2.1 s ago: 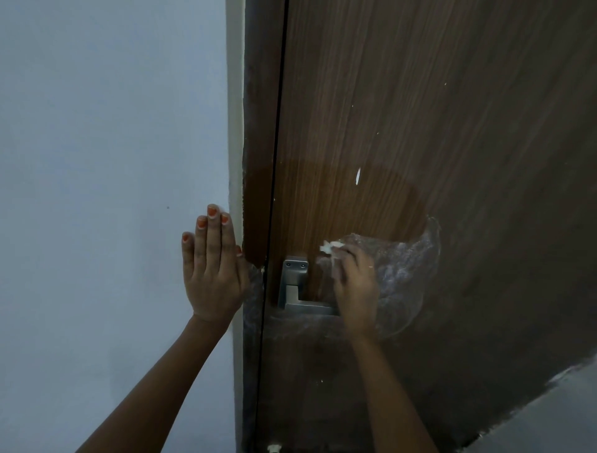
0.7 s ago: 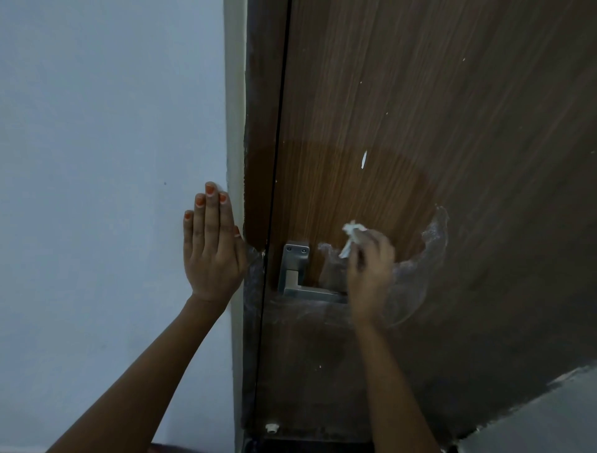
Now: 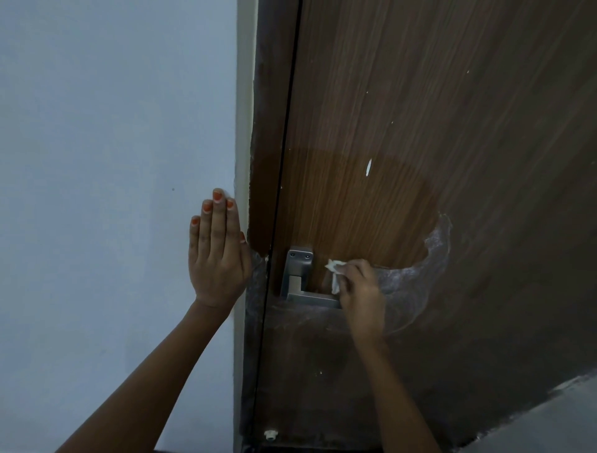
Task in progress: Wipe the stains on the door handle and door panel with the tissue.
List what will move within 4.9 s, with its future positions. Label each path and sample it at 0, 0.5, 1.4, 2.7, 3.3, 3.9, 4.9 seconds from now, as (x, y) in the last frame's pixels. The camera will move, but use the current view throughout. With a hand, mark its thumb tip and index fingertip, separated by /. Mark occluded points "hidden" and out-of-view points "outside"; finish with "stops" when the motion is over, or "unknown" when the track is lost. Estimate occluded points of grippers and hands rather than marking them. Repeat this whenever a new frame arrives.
crumpled white tissue: (335, 272) (403, 269) (430, 234) (409, 272) (390, 273) (370, 297) (422, 308)
left hand: (236, 230)/(224, 201) (236, 230)/(223, 202) (236, 232)/(222, 202) (230, 227)/(216, 198) (229, 225)/(212, 197) stops
right hand: (339, 278)/(338, 268) (409, 270)/(411, 263) (431, 239)/(438, 230) (412, 273)/(418, 266) (393, 276)/(397, 267) (374, 299)/(375, 292) (426, 308)/(433, 307)

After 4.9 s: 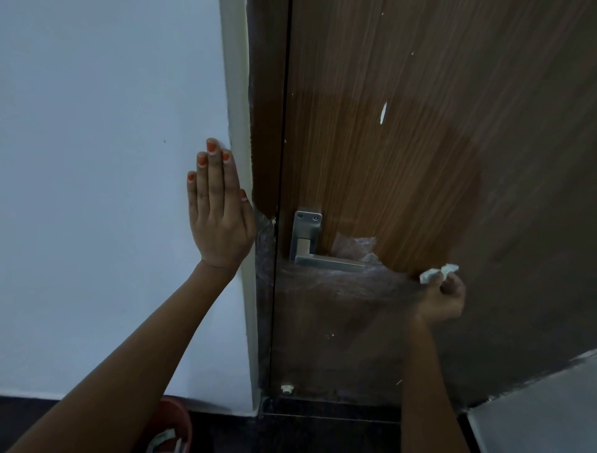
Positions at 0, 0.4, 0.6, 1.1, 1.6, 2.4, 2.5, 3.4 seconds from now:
crumpled white tissue: (439, 273) (391, 255) (355, 259) (354, 254) (362, 253) (334, 246) (344, 251) (342, 255)
right hand: (443, 273)/(451, 272) (394, 255)/(398, 250) (360, 274)/(361, 258) (364, 270)/(358, 251) (355, 274)/(357, 263) (317, 278)/(325, 273) (325, 274)/(335, 277) (315, 278)/(331, 277)

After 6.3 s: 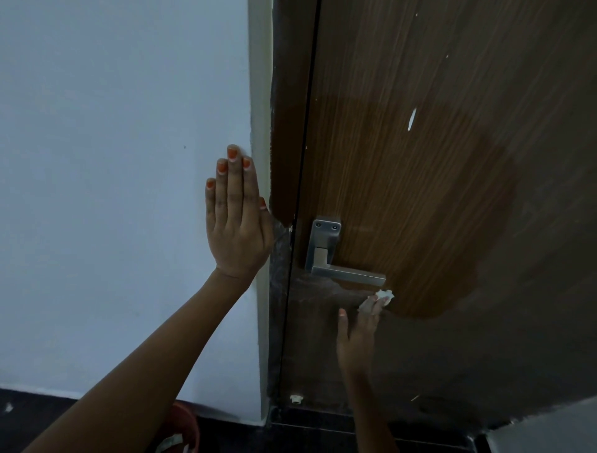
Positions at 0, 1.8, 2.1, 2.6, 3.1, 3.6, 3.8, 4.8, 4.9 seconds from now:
crumpled white tissue: (380, 300) (336, 284) (299, 280) (306, 294) (308, 298) (291, 272) (289, 298) (288, 248) (289, 234)
right hand: (342, 309)/(371, 295) (294, 303)/(325, 284) (285, 320)/(296, 285) (304, 327)/(309, 299) (311, 323)/(316, 292) (287, 306)/(297, 277) (299, 336)/(301, 292) (271, 291)/(281, 254) (265, 279)/(280, 239)

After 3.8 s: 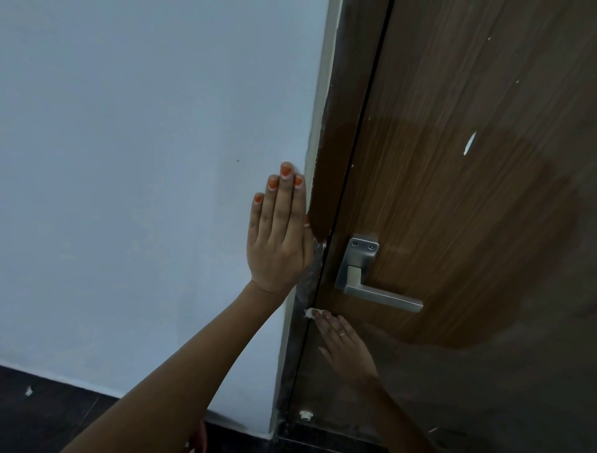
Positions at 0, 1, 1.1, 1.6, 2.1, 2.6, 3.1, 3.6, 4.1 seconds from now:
crumpled white tissue: (312, 313) (317, 262) (320, 248) (321, 250) (317, 221) (308, 277) (315, 240) (298, 297) (299, 287)
right hand: (321, 354)/(326, 309) (296, 305)/(310, 269) (291, 293)/(311, 253) (294, 293)/(317, 260) (297, 261)/(315, 223) (300, 314)/(299, 281) (294, 285)/(305, 247) (318, 342)/(301, 307) (306, 333)/(299, 294)

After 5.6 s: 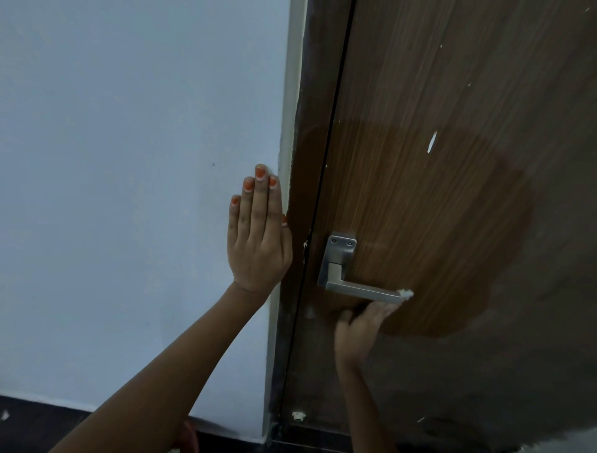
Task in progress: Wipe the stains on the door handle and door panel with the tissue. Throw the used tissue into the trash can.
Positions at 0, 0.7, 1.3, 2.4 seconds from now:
crumpled white tissue: (404, 295) (477, 199) (337, 157) (154, 378)
left hand: (274, 214)/(264, 181) (277, 213)/(265, 177) (277, 213)/(265, 177) (70, 418)/(42, 376)
right hand: (347, 314)/(374, 297) (431, 225)/(463, 201) (337, 201)/(335, 164) (155, 387)/(144, 370)

